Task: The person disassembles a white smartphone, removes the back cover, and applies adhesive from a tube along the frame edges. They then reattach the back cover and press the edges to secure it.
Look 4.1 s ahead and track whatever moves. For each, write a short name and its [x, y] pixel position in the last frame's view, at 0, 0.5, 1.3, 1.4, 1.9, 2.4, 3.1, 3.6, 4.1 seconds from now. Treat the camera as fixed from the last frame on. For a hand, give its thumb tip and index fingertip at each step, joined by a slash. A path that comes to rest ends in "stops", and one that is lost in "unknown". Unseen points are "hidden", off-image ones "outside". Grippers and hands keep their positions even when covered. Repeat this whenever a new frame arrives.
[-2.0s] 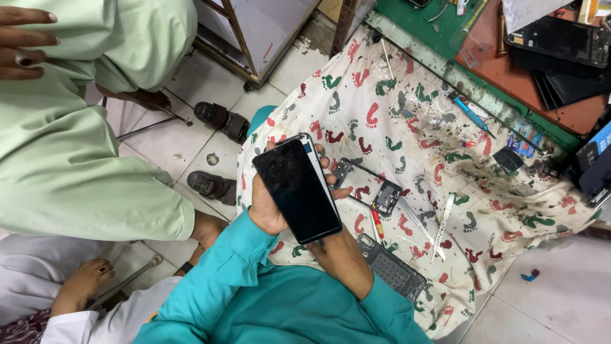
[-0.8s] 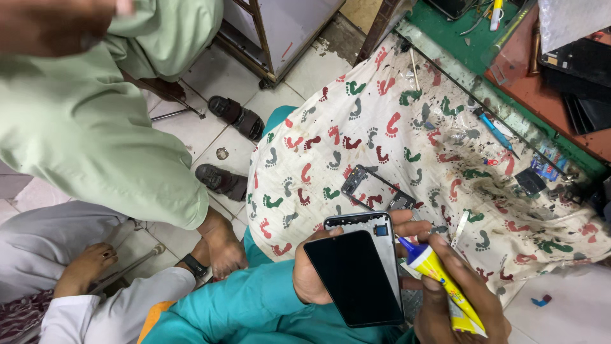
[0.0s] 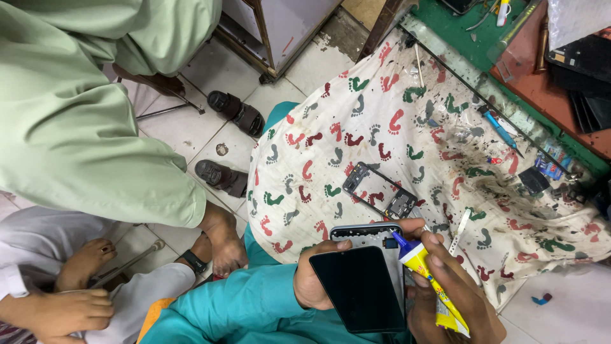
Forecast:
smartphone with black screen: [364, 280] [362, 277] [364, 270] [363, 270] [359, 259] [354, 255] [352, 256] [353, 255] [352, 250]
yellow glue tube with blue nozzle: [432, 281] [427, 277] [420, 283] [420, 283] [413, 284] [413, 291] [413, 280] [413, 280] [408, 277]
left hand: [346, 244]/[395, 244] [345, 245]/[384, 249] [348, 248]/[410, 221] [347, 246]/[413, 217] [339, 234]/[404, 202] [328, 230]/[395, 190] [331, 228]/[395, 195] [333, 227]/[397, 196] [333, 227]/[391, 190]
right hand: [423, 266]/[431, 252] [419, 270]/[431, 255] [411, 294]/[428, 261] [411, 293]/[428, 260] [407, 297]/[420, 260] [410, 281]/[423, 266] [406, 268]/[420, 259] [405, 268]/[419, 258] [403, 278]/[412, 256]

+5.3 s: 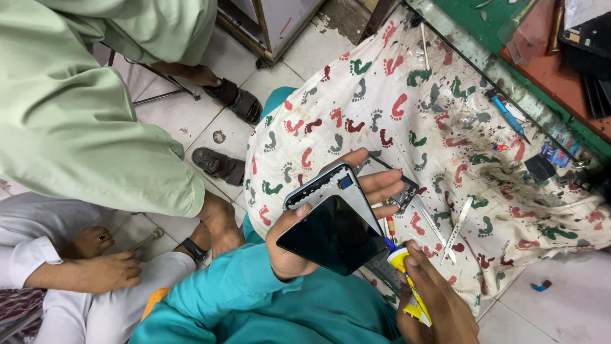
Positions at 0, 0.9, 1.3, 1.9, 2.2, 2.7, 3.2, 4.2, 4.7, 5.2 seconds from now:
smartphone with black screen: [334, 222] [328, 213] [322, 208] [316, 201] [329, 188] [347, 196] [352, 193] [352, 208] [357, 210] [359, 212]
yellow glue tube with blue nozzle: [408, 279] [413, 274] [400, 277] [371, 284] [381, 289] [371, 239] [359, 218] [359, 217] [362, 220] [360, 222]
left hand: [302, 204]/[369, 152] [287, 199]/[353, 147] [276, 202]/[333, 143] [261, 192]/[315, 141] [293, 153]/[335, 137] [326, 155]/[362, 161] [326, 162]/[366, 165] [316, 174]/[368, 171] [320, 174]/[373, 173] [322, 179]/[373, 174]
right hand: [406, 286]/[414, 259] [408, 267]/[416, 248] [394, 271]/[401, 252] [368, 284]/[373, 261] [370, 283]/[375, 266] [362, 239]/[367, 221] [352, 216]/[358, 199] [353, 209]/[360, 194] [354, 212]/[362, 198] [356, 214]/[362, 201]

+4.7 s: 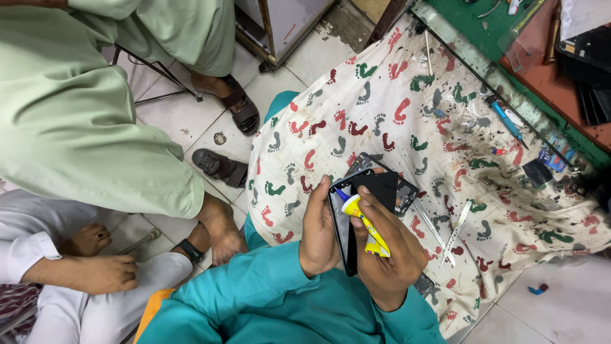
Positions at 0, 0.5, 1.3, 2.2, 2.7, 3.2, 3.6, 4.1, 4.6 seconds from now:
smartphone with black screen: [359, 212] [360, 214] [362, 216] [356, 205] [346, 197] [342, 193] [337, 188] [337, 194] [342, 210]
yellow glue tube with blue nozzle: [364, 221] [369, 224] [382, 235] [372, 253] [360, 264] [354, 272] [348, 287] [400, 266] [389, 252]
left hand: [323, 176]/[375, 176] [324, 181]/[374, 178] [326, 180]/[376, 177] [310, 164]/[368, 160] [301, 156]/[360, 149] [298, 150]/[361, 152] [289, 151]/[344, 141] [280, 142]/[357, 140] [290, 152]/[374, 156]
right hand: [356, 213]/[365, 199] [357, 216]/[365, 202] [358, 222]/[364, 208] [361, 246]/[359, 223] [364, 270]/[355, 239] [362, 282]/[349, 248] [353, 288]/[340, 261] [390, 273]/[397, 246] [380, 256]/[386, 225]

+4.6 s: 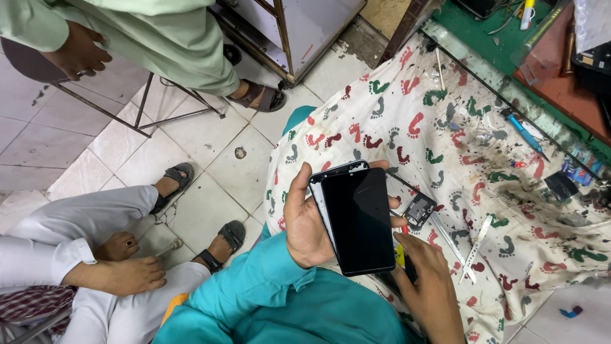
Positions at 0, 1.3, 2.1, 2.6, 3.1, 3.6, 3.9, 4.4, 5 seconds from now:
smartphone with black screen: [354, 219] [347, 218] [357, 225] [373, 228] [369, 224] [373, 213] [382, 217] [369, 191] [362, 181]
left hand: [305, 163]/[385, 167] [302, 181]/[378, 170] [347, 217]/[360, 194] [366, 214]/[369, 202] [362, 192]/[365, 190] [373, 214]/[371, 202] [374, 218]/[379, 204] [366, 196]/[370, 187] [361, 187]/[361, 176]
right hand: [394, 268]/[399, 236] [369, 270]/[366, 252] [371, 265]/[368, 249] [376, 264]/[375, 252] [375, 274]/[377, 264] [407, 239]/[398, 212] [506, 90]/[506, 71] outside outside

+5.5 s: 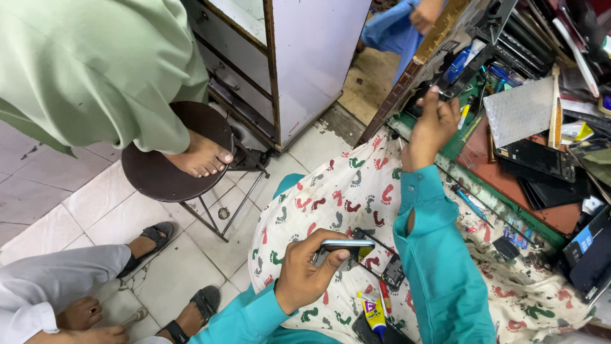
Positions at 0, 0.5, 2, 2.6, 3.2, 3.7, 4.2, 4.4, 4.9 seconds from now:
smartphone with black screen: [346, 248] [341, 244] [370, 309] [365, 276] [356, 258] [350, 251] [352, 267] [356, 273] [363, 279]
left hand: [347, 252]/[345, 242] [342, 245]/[341, 237] [356, 306]/[370, 296] [361, 281]/[362, 266] [353, 265]/[352, 254] [347, 258]/[347, 244] [358, 275]/[357, 255] [362, 282]/[362, 262] [369, 289]/[369, 271]
right hand: [436, 93]/[420, 110] [427, 101]/[436, 118] [399, 309]/[434, 277] [407, 179]/[417, 143] [436, 81]/[428, 101] [424, 115]/[428, 130] [355, 274]/[353, 260] [356, 278]/[360, 268] [386, 288]/[440, 279]

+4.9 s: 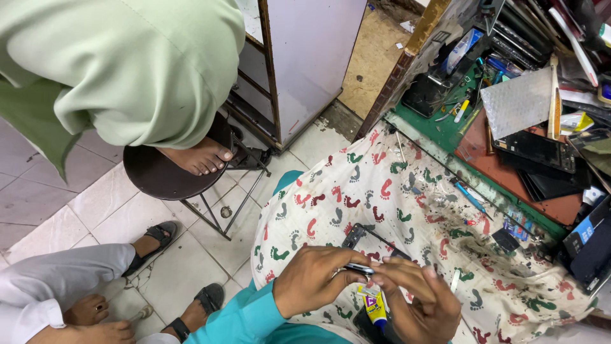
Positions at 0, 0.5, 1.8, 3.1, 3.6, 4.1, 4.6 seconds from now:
smartphone with black screen: [358, 269] [379, 305] [360, 301] [315, 228] [319, 229] stops
left hand: [363, 279]/[364, 262] [349, 294]/[380, 289] [341, 294]/[362, 290] [307, 219]/[315, 210] [318, 226]/[324, 216] stops
right hand: [381, 278]/[433, 266] [383, 291]/[353, 245] [367, 302]/[386, 288] [450, 71]/[444, 86] [434, 90]/[436, 107] [448, 107]/[437, 117] [419, 111]/[432, 126]

